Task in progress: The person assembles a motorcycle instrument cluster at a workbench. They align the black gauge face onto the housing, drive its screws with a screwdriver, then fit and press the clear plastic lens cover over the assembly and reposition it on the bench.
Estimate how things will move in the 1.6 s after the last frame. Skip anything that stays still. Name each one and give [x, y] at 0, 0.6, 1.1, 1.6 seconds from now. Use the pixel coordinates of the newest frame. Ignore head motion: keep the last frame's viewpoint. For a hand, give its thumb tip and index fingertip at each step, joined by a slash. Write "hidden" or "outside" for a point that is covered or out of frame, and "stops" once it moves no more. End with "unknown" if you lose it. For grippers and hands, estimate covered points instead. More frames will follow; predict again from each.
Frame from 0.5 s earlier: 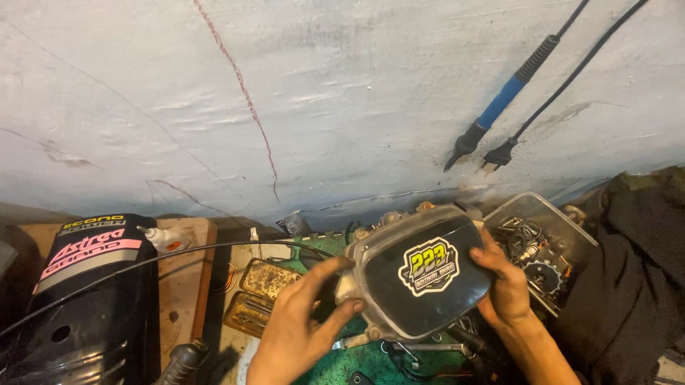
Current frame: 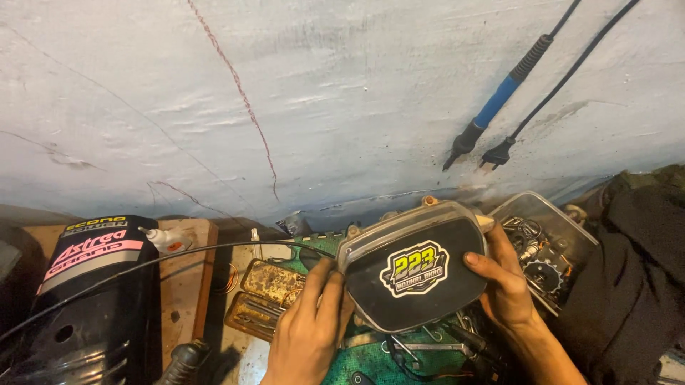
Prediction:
instrument cluster with black face and 223 sticker: [415, 267] [408, 266] [392, 283] [386, 280]
left hand: [347, 295]/[337, 271] [317, 301]/[315, 290] [367, 314]/[294, 263] [365, 317]/[292, 266]
right hand: [471, 256]/[463, 214] [466, 269]/[467, 225] [450, 313]/[457, 253] [445, 311]/[442, 251]

